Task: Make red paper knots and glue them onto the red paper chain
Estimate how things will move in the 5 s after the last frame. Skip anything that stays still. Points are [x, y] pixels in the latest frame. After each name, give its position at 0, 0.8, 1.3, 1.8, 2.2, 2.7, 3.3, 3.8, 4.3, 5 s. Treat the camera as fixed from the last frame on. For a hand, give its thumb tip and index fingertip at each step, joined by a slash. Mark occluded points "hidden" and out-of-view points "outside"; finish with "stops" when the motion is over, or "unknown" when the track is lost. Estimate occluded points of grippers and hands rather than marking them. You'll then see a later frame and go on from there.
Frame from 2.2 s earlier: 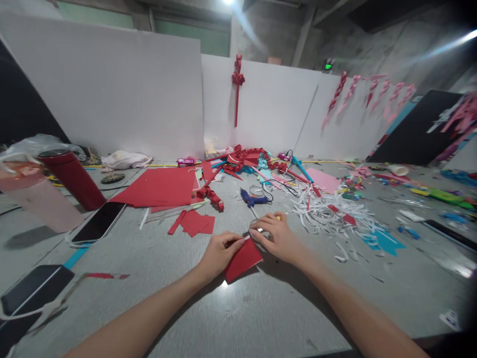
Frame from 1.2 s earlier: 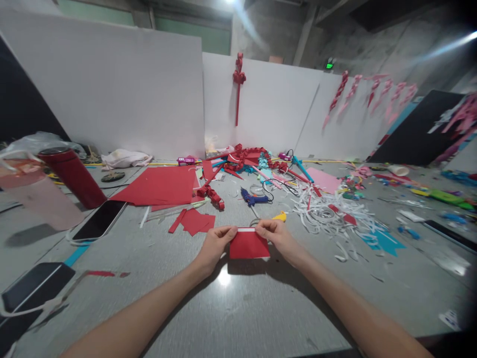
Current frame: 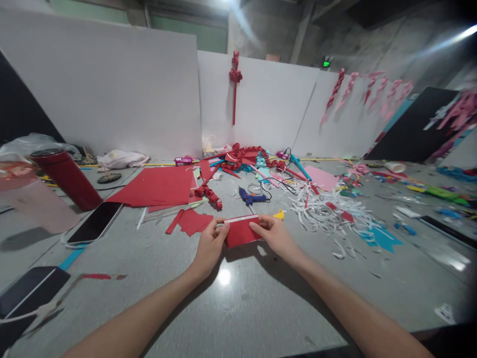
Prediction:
left hand: [231, 224]/[230, 226] [234, 226]/[236, 230] [239, 232]/[238, 232] [239, 231]/[239, 233] [240, 232]/[240, 233] [244, 236]/[244, 241] [243, 234]/[243, 239] [246, 236]/[242, 253] [247, 237]/[246, 251] [249, 241]/[248, 251]
right hand: [250, 223]/[248, 223] [248, 237]/[245, 220] [247, 238]/[245, 222] [249, 231]/[250, 231] [249, 231]/[251, 232] [248, 233]/[250, 236] [249, 228]/[249, 233] [252, 223]/[253, 224] [245, 229]/[252, 241] [252, 219]/[257, 237]

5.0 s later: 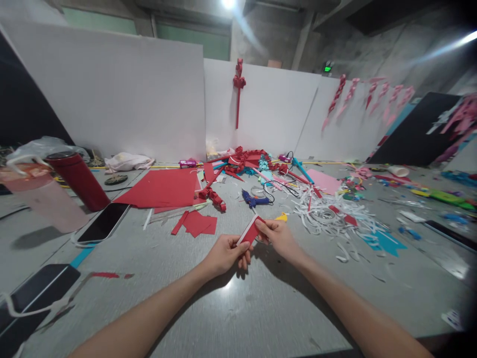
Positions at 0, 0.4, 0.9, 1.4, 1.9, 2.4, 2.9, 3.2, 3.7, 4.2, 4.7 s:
small red paper piece: [250, 233] [248, 231] [251, 238] [251, 240] [248, 239] [247, 241] [246, 242] [248, 242] [247, 246] [247, 246] [246, 240]
left hand: [253, 242]/[252, 253] [246, 234]/[247, 247] [246, 241]/[244, 253] [247, 242]/[249, 247] [249, 245]/[252, 243] [247, 242]/[249, 251] [249, 244]/[250, 251] [247, 242]/[247, 255] [248, 248]/[248, 255] [246, 248]/[246, 255] [243, 242]/[243, 249]
right hand: [257, 221]/[261, 239] [256, 222]/[259, 238] [252, 248]/[247, 229] [251, 247]/[248, 237] [249, 242]/[249, 239] [248, 241]/[250, 243] [251, 240]/[250, 244] [252, 240]/[255, 247] [251, 248]/[251, 254] [249, 250]/[252, 254] [255, 241]/[256, 247]

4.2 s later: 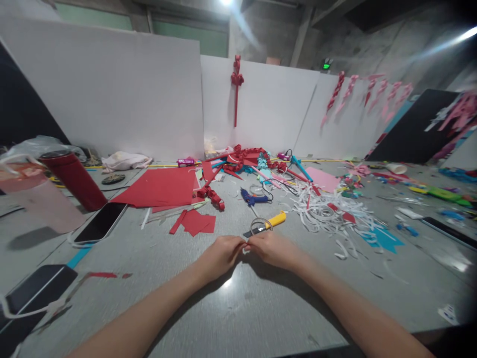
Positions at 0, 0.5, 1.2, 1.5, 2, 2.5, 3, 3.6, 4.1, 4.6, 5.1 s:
small red paper piece: [245, 245] [245, 238] [243, 235] [242, 232] [250, 238] [251, 245] [253, 248] [248, 227] [249, 234] [248, 238] [249, 240]
left hand: [244, 247]/[245, 254] [241, 241]/[242, 248] [237, 230]/[238, 244] [235, 225]/[238, 232] [239, 230]/[242, 231] [241, 233]/[242, 231] [242, 234]/[242, 230] [239, 229]/[239, 226] [253, 246]/[254, 241] [247, 241]/[248, 257] [247, 242]/[249, 258]
right hand: [247, 249]/[251, 253] [253, 240]/[255, 245] [258, 239]/[253, 242] [249, 238]/[243, 234] [253, 232]/[254, 246] [253, 240]/[252, 248] [254, 242]/[256, 252] [258, 218]/[258, 221] [260, 222]/[261, 219] [259, 237]/[254, 228] [257, 237]/[253, 232]

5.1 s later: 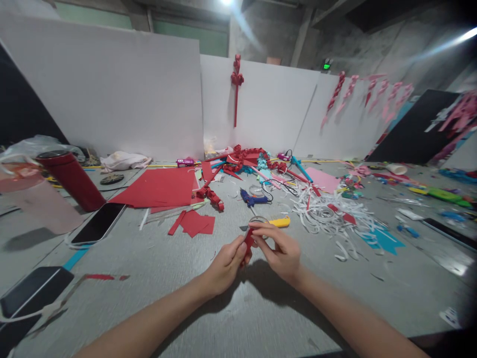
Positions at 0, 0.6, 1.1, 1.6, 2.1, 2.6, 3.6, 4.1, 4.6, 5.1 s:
small red paper piece: [248, 242] [242, 252] [236, 258] [236, 261] [241, 258] [243, 235] [243, 243] stops
left hand: [247, 243]/[249, 259] [243, 237]/[249, 255] [243, 236]/[244, 259] [247, 238]/[248, 258] [247, 241]/[248, 246] [234, 228]/[236, 233] [239, 235]/[242, 240] [239, 239]/[245, 239] stops
right hand: [257, 238]/[252, 234] [251, 235]/[251, 242] [248, 240]/[243, 244] [250, 250]/[250, 257] [246, 237]/[249, 227] [256, 224]/[259, 218] [246, 238]/[239, 236] stops

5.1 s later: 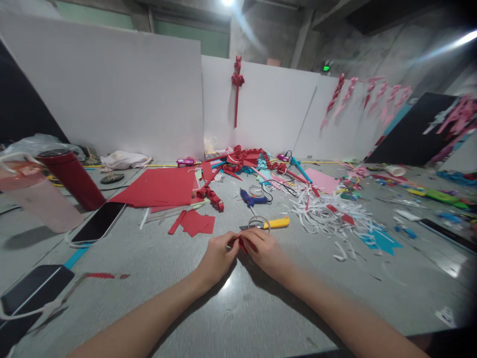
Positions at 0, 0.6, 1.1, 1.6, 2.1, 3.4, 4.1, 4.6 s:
small red paper piece: [242, 244] [241, 242] [243, 246] [243, 246] [243, 246] [246, 231] [246, 237] [250, 238]
left hand: [239, 241]/[245, 242] [239, 241]/[244, 244] [239, 240]/[244, 243] [240, 242]/[244, 245] [239, 242]/[243, 244] [232, 230]/[233, 232] [236, 236]/[239, 237] [239, 236]/[243, 239]
right hand: [244, 241]/[237, 238] [244, 239]/[240, 238] [244, 239]/[238, 237] [244, 240]/[239, 240] [244, 240]/[238, 240] [265, 218]/[264, 221] [252, 225]/[254, 227] [252, 227]/[249, 228]

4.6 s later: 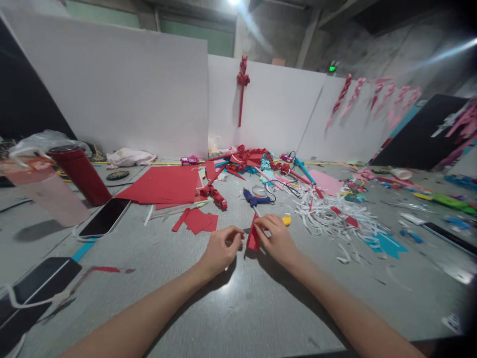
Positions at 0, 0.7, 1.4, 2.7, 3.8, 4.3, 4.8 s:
small red paper piece: [253, 237] [250, 243] [249, 245] [243, 240] [247, 247] stops
white tape backing strip: [248, 240] [245, 236] [244, 232] [302, 200] hidden hidden hidden
right hand: [256, 226]/[253, 228] [249, 237]/[247, 240] [249, 236]/[249, 242] [301, 205]/[295, 202] [255, 241]/[250, 226] [253, 237]/[249, 227] [252, 238]/[249, 228]

